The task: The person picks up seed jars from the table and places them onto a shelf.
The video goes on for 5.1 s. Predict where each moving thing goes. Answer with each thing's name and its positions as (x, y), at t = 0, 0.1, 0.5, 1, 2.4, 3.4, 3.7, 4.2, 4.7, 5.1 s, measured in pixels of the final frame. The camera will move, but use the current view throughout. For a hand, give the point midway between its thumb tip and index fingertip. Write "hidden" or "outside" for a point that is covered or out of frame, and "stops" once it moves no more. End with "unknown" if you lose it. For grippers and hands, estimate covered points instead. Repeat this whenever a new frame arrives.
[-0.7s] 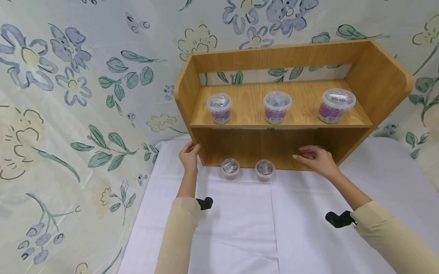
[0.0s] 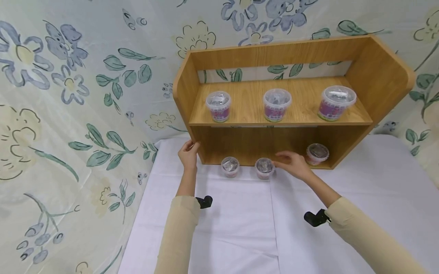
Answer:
clear seed jar with pink label: (265, 168) (265, 168) (264, 167) (264, 167) (282, 157) (273, 146) (271, 146) (270, 151) stops
right hand: (279, 160) (276, 160) (265, 165) (265, 166) (285, 155) (276, 141) (273, 144) (272, 150) (272, 145) (268, 151)

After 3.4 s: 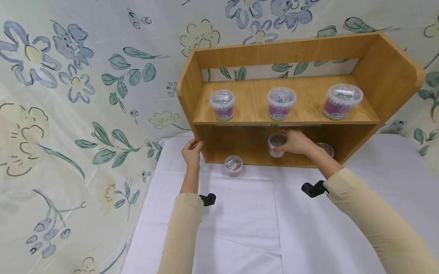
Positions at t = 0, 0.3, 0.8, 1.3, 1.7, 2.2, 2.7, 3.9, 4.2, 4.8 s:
right hand: (280, 140) (277, 143) (275, 149) (276, 144) (272, 150) (272, 161) (268, 161) (234, 159) (234, 165) (235, 160)

